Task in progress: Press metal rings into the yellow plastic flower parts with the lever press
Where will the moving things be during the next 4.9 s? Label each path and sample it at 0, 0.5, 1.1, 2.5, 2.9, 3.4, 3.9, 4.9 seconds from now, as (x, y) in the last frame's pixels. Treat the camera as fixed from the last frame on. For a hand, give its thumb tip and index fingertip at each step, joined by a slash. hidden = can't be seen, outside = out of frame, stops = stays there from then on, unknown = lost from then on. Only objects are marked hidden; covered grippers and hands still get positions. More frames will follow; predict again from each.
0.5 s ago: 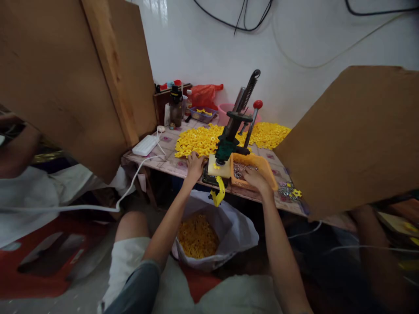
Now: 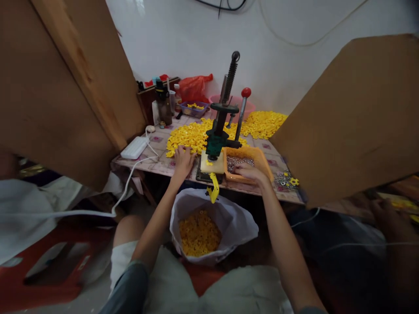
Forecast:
yellow plastic flower part: hidden (195, 150) (209, 164) (209, 175) hidden hidden hidden hidden
yellow plastic flower part: hidden hidden hidden hidden (194, 156) (208, 161) stops
left hand: (195, 153)/(192, 151) (202, 153)/(201, 148) (210, 168)/(210, 164) (200, 170)/(203, 162) (198, 157)/(199, 154) (211, 165)/(210, 160) (212, 168)/(210, 164) (192, 158)/(189, 153)

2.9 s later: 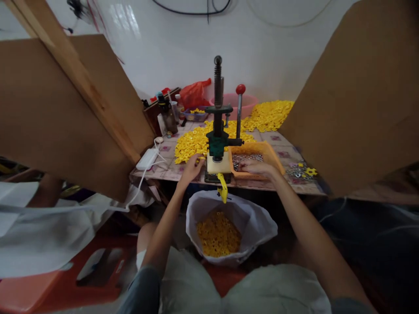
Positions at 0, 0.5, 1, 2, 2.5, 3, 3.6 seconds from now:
yellow plastic flower part: (200, 160) (214, 163) stops
yellow plastic flower part: hidden hidden hidden hidden hidden (197, 156) (210, 159)
left hand: (204, 160)/(205, 157) (217, 166)/(216, 161) (218, 169)/(217, 165) (198, 162)/(196, 158) (200, 158)/(195, 158) (194, 151)/(197, 154) (213, 162)/(212, 157)

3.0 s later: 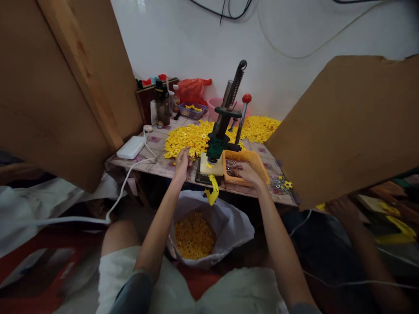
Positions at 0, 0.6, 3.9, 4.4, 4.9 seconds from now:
yellow plastic flower part: (191, 154) (204, 159) (210, 166) stops
yellow plastic flower part: hidden hidden (204, 158) (205, 159) (209, 168)
left hand: (188, 147)/(190, 151) (207, 162)/(205, 157) (205, 161)/(205, 156) (206, 161)/(206, 156) (209, 172)/(208, 168)

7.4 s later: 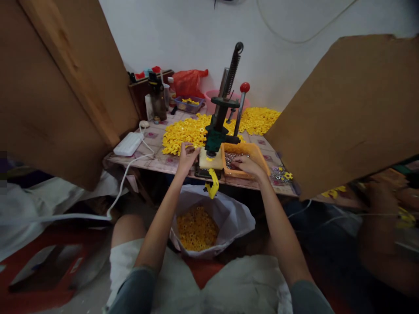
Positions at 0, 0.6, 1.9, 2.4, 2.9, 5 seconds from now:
yellow plastic flower part: (195, 147) (205, 152) (207, 157) (205, 156) (209, 159) (208, 160)
left hand: (200, 147)/(193, 145) (206, 155)/(205, 150) (209, 160)/(204, 157) (207, 159)/(205, 154) (210, 163)/(207, 159) (196, 145)/(193, 145)
right hand: (230, 163)/(234, 167) (220, 154)/(220, 157) (226, 156)/(224, 157) unknown

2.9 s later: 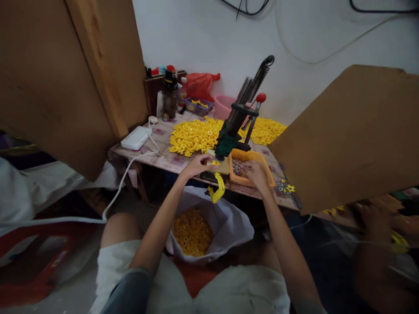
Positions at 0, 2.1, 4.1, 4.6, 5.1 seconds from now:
press lever with red knob: (261, 98) (261, 98) (280, 148) (262, 99) (262, 99)
yellow plastic flower part: hidden (199, 145) (216, 163) stops
left hand: (217, 167)/(214, 163) (205, 148)/(201, 147) (199, 148)/(208, 149) (186, 153)/(181, 147) (196, 155)/(194, 151)

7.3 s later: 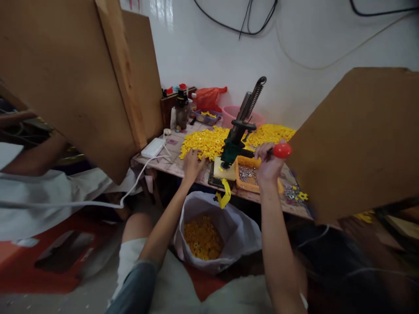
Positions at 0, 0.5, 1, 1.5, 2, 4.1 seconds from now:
press lever with red knob: (282, 151) (262, 108) stops
yellow plastic flower part: hidden hidden (213, 156) (218, 165) (219, 170) (222, 170)
left hand: (202, 155)/(201, 152) (187, 160)/(185, 153) (216, 156)/(215, 154) (222, 168)/(218, 164) (223, 176)/(218, 170) (214, 159)/(215, 154)

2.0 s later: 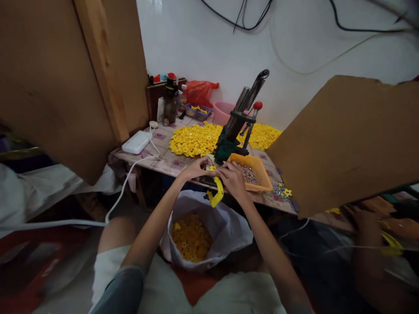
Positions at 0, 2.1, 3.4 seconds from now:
yellow plastic flower part: hidden (205, 154) (214, 169)
left hand: (217, 175)/(211, 168) (207, 157)/(207, 151) (216, 174)/(216, 169)
right hand: (218, 170)/(215, 171) (237, 171)/(236, 175) (220, 172)/(217, 172)

